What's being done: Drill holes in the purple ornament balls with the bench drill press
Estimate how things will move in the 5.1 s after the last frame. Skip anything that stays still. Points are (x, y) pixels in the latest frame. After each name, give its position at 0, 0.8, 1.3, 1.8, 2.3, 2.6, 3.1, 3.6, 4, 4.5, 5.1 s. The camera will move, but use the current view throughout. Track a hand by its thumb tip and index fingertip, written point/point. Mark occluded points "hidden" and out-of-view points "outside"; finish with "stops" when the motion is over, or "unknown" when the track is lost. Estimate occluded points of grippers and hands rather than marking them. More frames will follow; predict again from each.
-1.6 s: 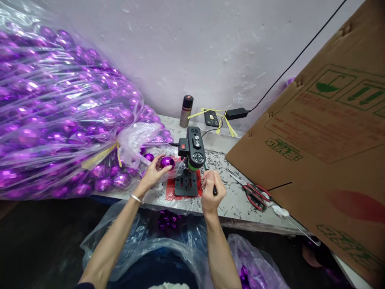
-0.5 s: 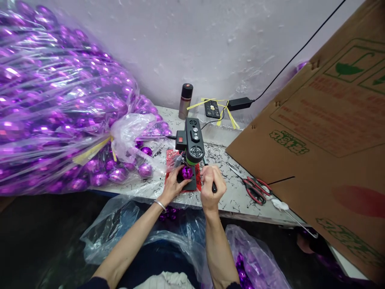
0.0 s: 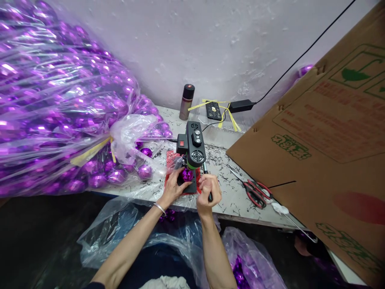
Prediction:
black drill press lever handle: (210, 195) (207, 196) (206, 196) (217, 188) (212, 192) (215, 189) (217, 188) (216, 190) (214, 193) (208, 197) (202, 196)
shiny purple ornament ball: (188, 175) (187, 175) (187, 174) (182, 190) hidden hidden hidden hidden hidden hidden hidden
shiny purple ornament ball: (146, 154) (146, 154) (146, 154) (146, 154) (149, 154) (161, 161) (185, 173) stops
left hand: (189, 181)/(184, 168) (188, 180)/(184, 168) (189, 180)/(184, 168) (184, 199)/(180, 182) (154, 156)/(150, 150) (166, 166)/(160, 152) (189, 181)/(184, 166) (190, 179)/(185, 167) stops
right hand: (206, 181)/(198, 191) (205, 186)/(196, 192) (203, 187)/(196, 193) (212, 171)/(205, 184) (208, 177)/(200, 189) (212, 172)/(204, 187) (213, 171)/(206, 186) (211, 172)/(205, 186) (209, 177)/(201, 188) (205, 186)/(197, 192) (203, 186)/(197, 193)

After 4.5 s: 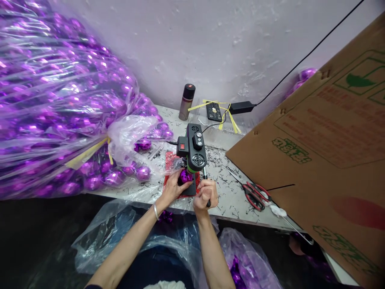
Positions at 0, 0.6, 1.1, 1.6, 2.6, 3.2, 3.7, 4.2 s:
black drill press lever handle: (208, 201) (203, 200) (214, 198) (212, 197) (221, 191) (219, 193) (218, 193) (215, 197)
shiny purple ornament ball: (186, 176) (186, 176) (174, 206) hidden hidden hidden hidden hidden
shiny purple ornament ball: (144, 144) (144, 144) (144, 144) (156, 155) (181, 178) (186, 177) stops
left hand: (189, 181)/(185, 169) (189, 179)/(185, 168) (174, 199)/(170, 182) unknown
right hand: (206, 189)/(198, 196) (204, 190)/(197, 196) (211, 181)/(203, 193) (209, 183)/(200, 193) (215, 171)/(208, 188) (214, 174)/(206, 189) (214, 175)/(206, 189) (211, 180)/(202, 192)

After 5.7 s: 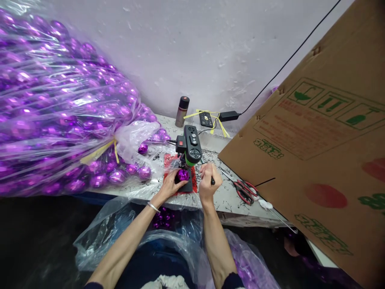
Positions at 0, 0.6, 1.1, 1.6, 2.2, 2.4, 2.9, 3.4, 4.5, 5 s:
black drill press lever handle: (212, 179) (207, 184) (207, 184) (212, 177) (211, 181) (212, 181) (210, 182) (209, 185) (203, 191) (198, 191)
shiny purple ornament ball: (143, 149) (143, 149) (159, 162) (175, 176) (181, 175) (181, 174) (180, 174) (184, 174) stops
left hand: (186, 182)/(182, 170) (149, 161)/(149, 155) unknown
right hand: (208, 168)/(201, 179) (204, 171)/(198, 183) (204, 172)/(198, 183) (208, 162)/(202, 176) (206, 167)/(201, 179) (206, 167)/(201, 179) (206, 169)/(200, 180) (205, 172)/(198, 181) (202, 183)/(195, 189) (198, 183)/(193, 189)

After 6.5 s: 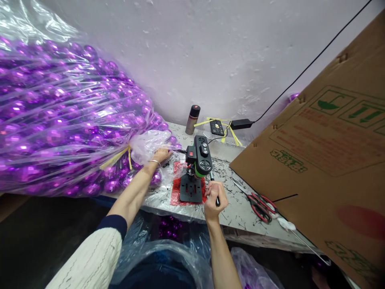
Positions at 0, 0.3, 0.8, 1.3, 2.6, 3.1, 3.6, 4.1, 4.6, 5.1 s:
black drill press lever handle: (217, 199) (217, 199) (224, 192) (223, 195) (224, 194) (220, 199) (218, 200) (223, 194) stops
shiny purple ornament ball: hidden (165, 160) (184, 182) (192, 184) (189, 195) hidden hidden hidden hidden hidden
shiny purple ornament ball: hidden hidden hidden hidden hidden hidden hidden (176, 185) (184, 188) (190, 186)
left hand: (173, 152)/(172, 151) (166, 158)/(168, 156) (187, 185)/(181, 176) (195, 191)/(189, 178) (192, 207)/(187, 189) (172, 182)/(176, 180) unknown
right hand: (215, 185)/(206, 195) (214, 185)/(206, 196) (219, 176)/(213, 190) (217, 180)/(211, 191) (220, 178)/(212, 191) (216, 184)/(209, 195) (214, 186)/(208, 195) (219, 177)/(212, 191) (217, 178)/(212, 191) (216, 180)/(210, 190)

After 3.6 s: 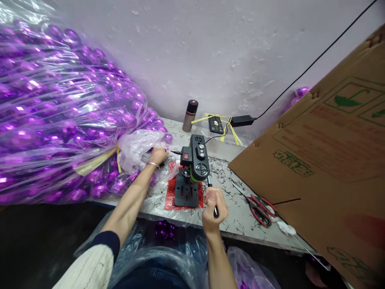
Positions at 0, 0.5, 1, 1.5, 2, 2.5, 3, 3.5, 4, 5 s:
black drill press lever handle: (215, 210) (221, 204) (221, 205) (219, 206) (219, 206) (217, 209) (210, 213) (211, 212) (225, 199) (221, 205)
shiny purple ornament ball: hidden (170, 188) (179, 190) (187, 188) (188, 187) (189, 187) (189, 187) (190, 185) (186, 194) hidden
shiny purple ornament ball: hidden (152, 153) (152, 153) (152, 153) (152, 153) (152, 153) (152, 153) (152, 153) (152, 153) (167, 179)
right hand: (211, 194)/(204, 203) (216, 185)/(209, 200) (215, 185)/(209, 200) (214, 188)/(206, 199) (213, 188)/(206, 200) (212, 193)/(204, 203) (209, 202)/(201, 207) (209, 202)/(201, 206) (219, 183)/(211, 198) (218, 185)/(209, 200)

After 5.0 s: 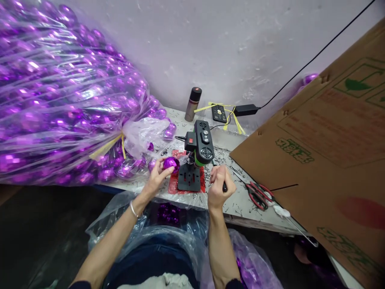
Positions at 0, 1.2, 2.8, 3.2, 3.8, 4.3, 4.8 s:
black drill press lever handle: (224, 185) (213, 194) (216, 191) (222, 187) (224, 184) stops
shiny purple ornament ball: (170, 165) (191, 173) hidden hidden hidden hidden hidden
shiny purple ornament ball: (150, 147) (150, 147) (149, 147) (165, 161) (183, 177) (182, 168) (189, 172)
left hand: (171, 166)/(169, 155) (194, 179)/(189, 166) (155, 146)/(154, 141) (167, 162)/(165, 152) (180, 174)/(179, 170) (181, 168)/(177, 161) (190, 178)/(183, 168)
right hand: (221, 167)/(212, 182) (212, 182)/(204, 189) (214, 177)/(206, 188) (219, 170)/(211, 184) (218, 167)/(213, 181) stops

